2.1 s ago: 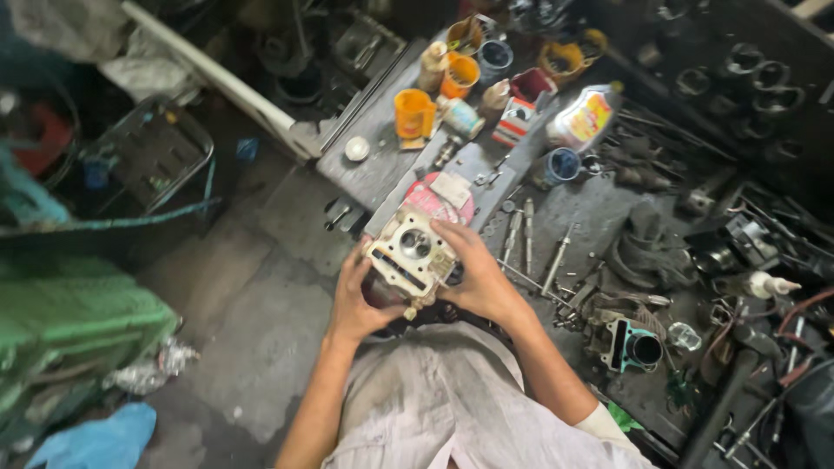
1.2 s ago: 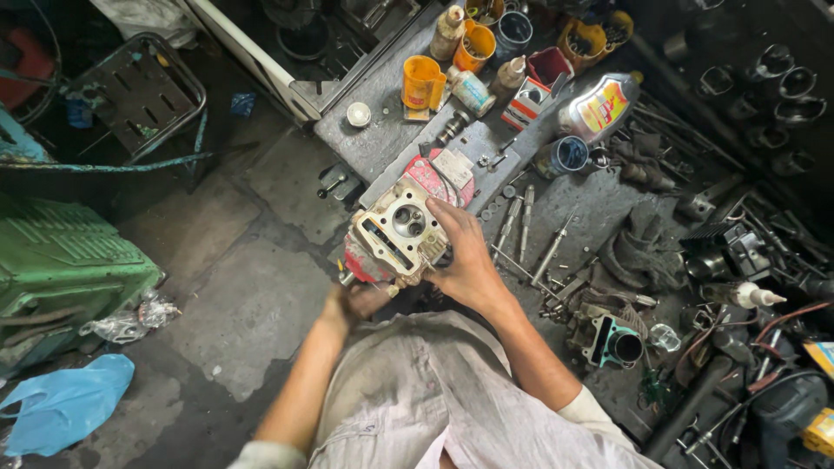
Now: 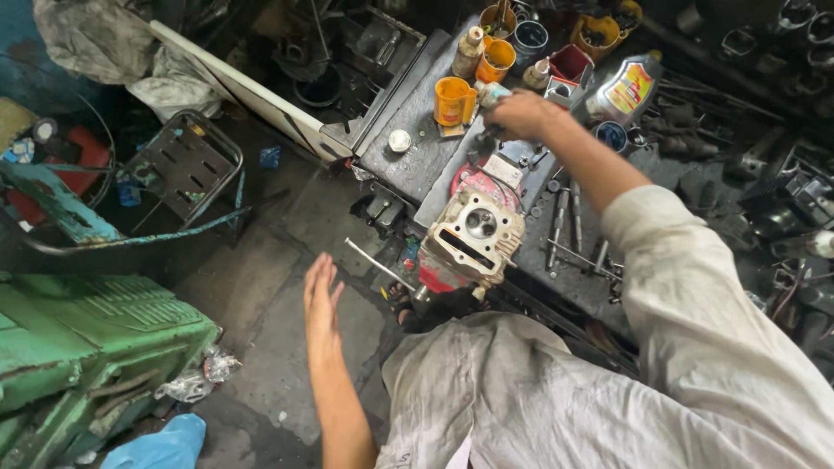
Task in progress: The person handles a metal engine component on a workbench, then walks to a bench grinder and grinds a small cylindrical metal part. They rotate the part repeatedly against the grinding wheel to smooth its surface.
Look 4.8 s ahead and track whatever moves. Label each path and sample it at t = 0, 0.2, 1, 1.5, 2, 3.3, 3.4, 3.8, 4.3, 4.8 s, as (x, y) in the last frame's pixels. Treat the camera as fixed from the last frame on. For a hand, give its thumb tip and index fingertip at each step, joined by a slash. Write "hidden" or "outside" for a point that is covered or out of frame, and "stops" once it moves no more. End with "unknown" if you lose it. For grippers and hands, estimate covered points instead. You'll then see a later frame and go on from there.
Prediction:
small steel camshaft: (487, 135) (558, 95) (493, 437) outside outside hidden hidden hidden outside hidden
left hand: (323, 261)/(324, 248) (312, 293)/(322, 284) (477, 377)/(488, 354) outside outside outside outside outside outside outside
right hand: (493, 141)/(480, 126) (543, 112)/(542, 76) (474, 427)/(491, 429) outside outside outside outside outside outside outside

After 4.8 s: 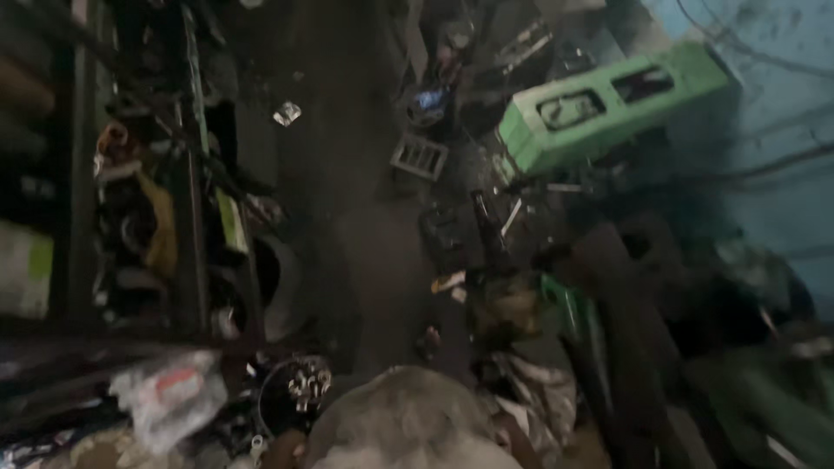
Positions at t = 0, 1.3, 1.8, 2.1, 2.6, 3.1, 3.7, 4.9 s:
small steel camshaft: hidden (287, 143) (299, 112) (306, 95) (339, 13) outside outside outside
left hand: (318, 428)/(303, 433) (315, 145)/(308, 149) (340, 94)/(334, 102) (326, 86)/(320, 97) outside outside outside outside

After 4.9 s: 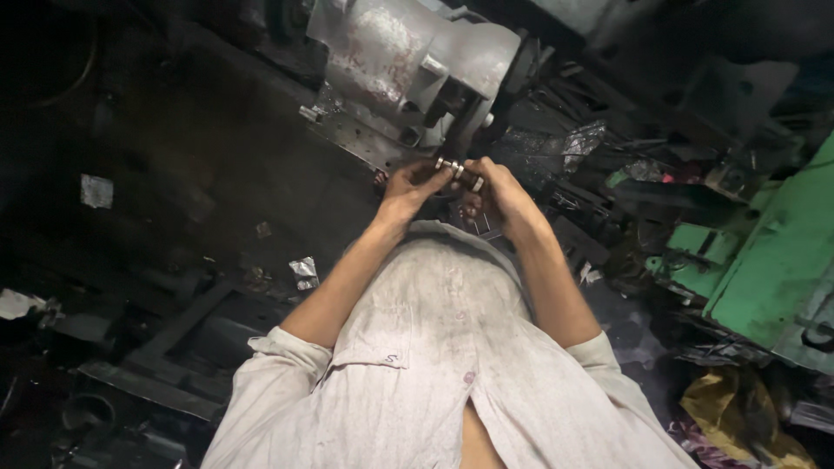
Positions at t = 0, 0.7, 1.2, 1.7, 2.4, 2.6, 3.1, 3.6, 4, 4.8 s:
small steel camshaft: (460, 173) (459, 160) (456, 159) (463, 172) (458, 154) (456, 153) (458, 158) (461, 166) (458, 159) (467, 164)
left hand: (453, 169)/(455, 163) (455, 151)/(453, 151) (454, 152)/(453, 150) (459, 170)/(456, 156) (456, 140)/(446, 149) (458, 141)/(447, 150) (461, 148)/(458, 145) (459, 162)/(461, 160) (454, 152)/(455, 152) (461, 160)/(463, 153)
right hand: (475, 147)/(453, 170) (465, 139)/(455, 168) (472, 139)/(453, 156) (464, 179)/(465, 166) (467, 115)/(442, 151) (465, 126)/(443, 143) (455, 146)/(447, 151) (467, 157)/(454, 161) (470, 136)/(451, 163) (468, 171)/(468, 160)

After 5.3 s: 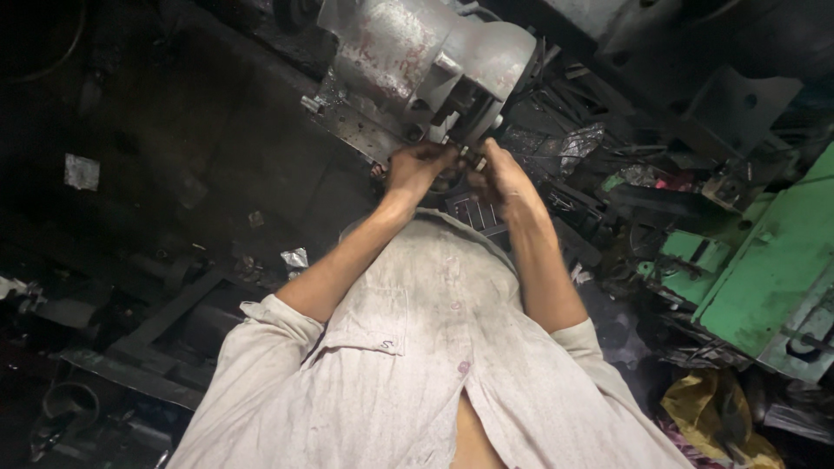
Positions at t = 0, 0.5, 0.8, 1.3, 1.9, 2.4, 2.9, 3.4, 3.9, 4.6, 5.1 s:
small steel camshaft: (465, 152) (466, 159) (469, 165) (462, 159) (463, 163) (463, 165) (465, 164) (471, 164) (467, 161) (476, 169) (465, 169)
left hand: (459, 145)/(462, 145) (462, 157)/(463, 151) (458, 160)/(463, 152) (456, 150)/(457, 153) (454, 162)/(455, 160) (459, 164)/(459, 161) (459, 162)/(458, 161) (465, 162)/(468, 154) (460, 160)/(461, 159) (470, 165)/(469, 164) (456, 173)/(457, 171)
right hand: (482, 121)/(454, 147) (470, 151)/(462, 159) (470, 168)/(469, 166) (475, 130)/(451, 153) (460, 163)/(460, 167) (472, 156)/(458, 157) (464, 164)/(461, 167) (470, 171)/(476, 160) (464, 160)/(460, 160) (478, 183)/(487, 160) (465, 171)/(467, 171)

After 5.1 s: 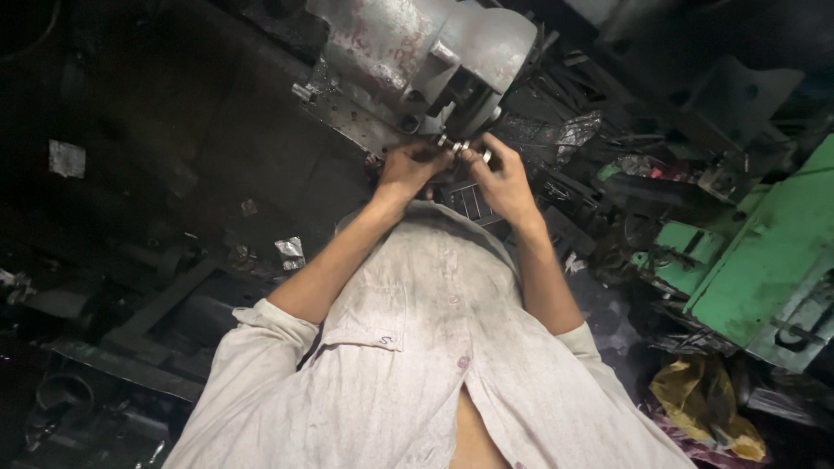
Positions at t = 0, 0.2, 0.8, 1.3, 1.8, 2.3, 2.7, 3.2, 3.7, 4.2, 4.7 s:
right hand: (464, 150)/(466, 150) (467, 145)/(469, 124) (465, 163)/(474, 144) (472, 146)/(467, 143) (466, 153)/(473, 143) (469, 157)/(476, 143) (468, 141)/(468, 143) (468, 158)/(475, 139) (469, 168)/(478, 148) (463, 159)/(471, 143) (469, 165)/(478, 141)

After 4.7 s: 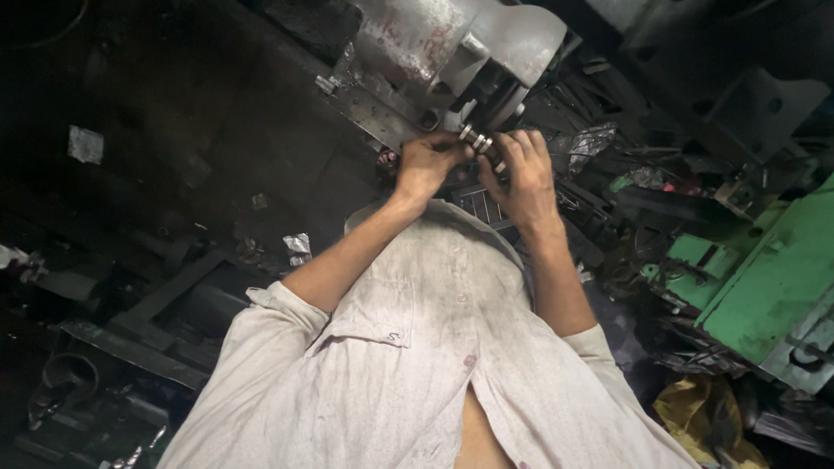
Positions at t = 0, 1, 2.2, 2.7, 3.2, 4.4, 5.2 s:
small steel camshaft: (482, 146) (491, 156) (499, 170) (493, 166) (487, 176) (489, 182) (499, 197)
left hand: (476, 143)/(477, 140) (477, 151)/(487, 153) (482, 169)/(492, 170) (478, 163)/(485, 165) (474, 171)/(483, 175) (476, 178)/(483, 178) (486, 196)/(495, 190)
right hand: (486, 160)/(497, 135) (486, 163)/(502, 150) (492, 181)/(511, 163) (486, 161)/(498, 157) (480, 181)/(497, 169) (482, 185)/(498, 173) (492, 212)/(506, 210)

